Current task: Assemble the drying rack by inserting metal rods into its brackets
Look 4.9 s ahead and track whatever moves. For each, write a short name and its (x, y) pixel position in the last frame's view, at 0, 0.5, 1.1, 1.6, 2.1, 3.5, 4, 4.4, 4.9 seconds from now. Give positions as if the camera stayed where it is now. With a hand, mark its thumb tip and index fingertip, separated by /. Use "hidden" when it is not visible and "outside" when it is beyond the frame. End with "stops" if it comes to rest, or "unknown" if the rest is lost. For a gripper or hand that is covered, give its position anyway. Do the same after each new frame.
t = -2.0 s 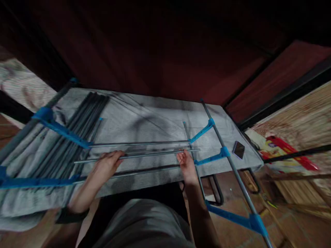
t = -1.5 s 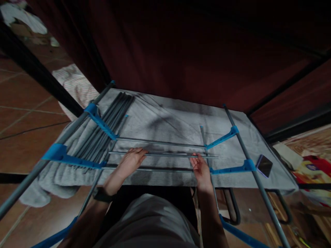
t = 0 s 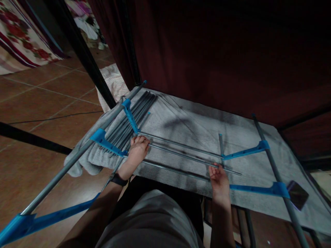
gray metal rod: (181, 154) (180, 153) (176, 150) (177, 149) (179, 149) (170, 107) (209, 141) (191, 151) (187, 154)
left hand: (148, 146)/(150, 146) (153, 147)/(157, 146) (159, 147)/(161, 142) (166, 145)/(164, 145) (167, 145)/(166, 143) (177, 134)/(176, 116) (202, 150)/(208, 139) (188, 154)/(192, 148) (183, 156)/(186, 152)
right hand: (218, 166)/(219, 166) (215, 166)/(217, 166) (213, 165)/(213, 165) (213, 166)/(215, 165) (213, 165)/(214, 164) (200, 161)/(196, 160) (220, 162)/(218, 161) (228, 164)/(226, 162) (234, 162)/(231, 161)

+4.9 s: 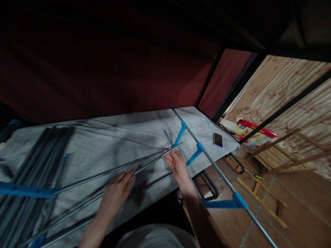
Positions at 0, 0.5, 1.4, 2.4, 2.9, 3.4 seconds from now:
gray metal rod: (133, 174) (132, 175) (131, 175) (130, 178) (127, 180) (137, 175)
left hand: (132, 178)/(136, 170) (130, 178)/(131, 175) (127, 181)/(127, 178) (118, 186)/(121, 182) (114, 190)/(119, 182) (105, 192)/(111, 187)

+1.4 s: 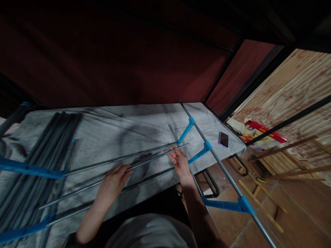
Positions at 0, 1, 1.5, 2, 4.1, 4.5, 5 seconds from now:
left hand: (131, 172)/(131, 169) (122, 175)/(125, 172) (118, 178)/(123, 172) (110, 180)/(115, 176) (124, 175)/(127, 173) (120, 178)/(124, 173) (118, 177)/(120, 172)

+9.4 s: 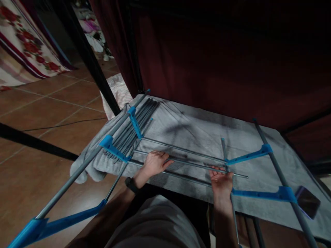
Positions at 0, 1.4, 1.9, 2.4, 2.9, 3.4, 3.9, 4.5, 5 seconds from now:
gray metal rod: (183, 162) (189, 161) (192, 160) (191, 159) (190, 160) (185, 160) (178, 156) (177, 155) (176, 154)
left hand: (173, 162)/(166, 160) (168, 158)/(170, 158) (152, 148)/(154, 141) (155, 148)/(153, 144) (155, 147)/(154, 144) (161, 150)/(161, 149) (155, 148)/(154, 145) (153, 147)/(152, 144) (149, 147)/(150, 144)
right hand: (233, 171)/(222, 170) (220, 167)/(218, 169) (222, 168)/(221, 170) (219, 169)/(219, 169) (218, 171)/(219, 170) (214, 168)/(214, 167) (216, 169)/(217, 168) (219, 168)/(220, 170) (225, 170)/(225, 170)

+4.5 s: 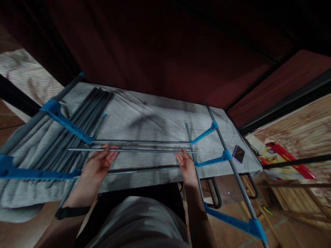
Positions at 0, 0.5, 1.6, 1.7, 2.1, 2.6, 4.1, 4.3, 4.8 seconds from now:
gray metal rod: (142, 151) (140, 151) (144, 154) (144, 153) (146, 153) (148, 153) (156, 153) stops
left hand: (109, 151)/(107, 148) (104, 151)/(103, 149) (91, 152)/(87, 152) (90, 152)/(85, 152) (91, 151)/(87, 151) (99, 150)/(96, 149) (116, 157)/(122, 150) (117, 159)/(128, 152) (123, 161)/(130, 155)
right hand: (183, 152)/(185, 153) (188, 152)/(189, 152) (194, 154)/(195, 154) (194, 155)/(195, 154) (195, 154)/(195, 153) (192, 153)/(193, 153) (185, 154)/(186, 153) stops

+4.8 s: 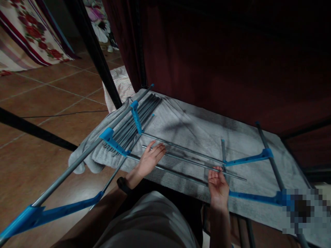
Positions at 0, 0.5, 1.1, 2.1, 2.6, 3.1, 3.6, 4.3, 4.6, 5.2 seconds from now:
gray metal rod: (187, 160) (187, 161) (187, 163) (179, 157) stops
left hand: (161, 156)/(168, 153) (164, 157)/(172, 156) (168, 160)/(175, 159) (164, 155)/(165, 152) (160, 153)/(161, 150) (160, 154)/(160, 150) (160, 154)/(159, 152) (160, 154)/(158, 152) stops
right hand: (219, 171)/(221, 170) (217, 170)/(218, 170) (216, 170)/(217, 171) (216, 168)/(216, 167) (221, 170)/(222, 169) (223, 171)/(224, 171) (223, 171)/(224, 171) (224, 170)/(224, 171) (226, 171)/(225, 171) (231, 169)/(228, 168)

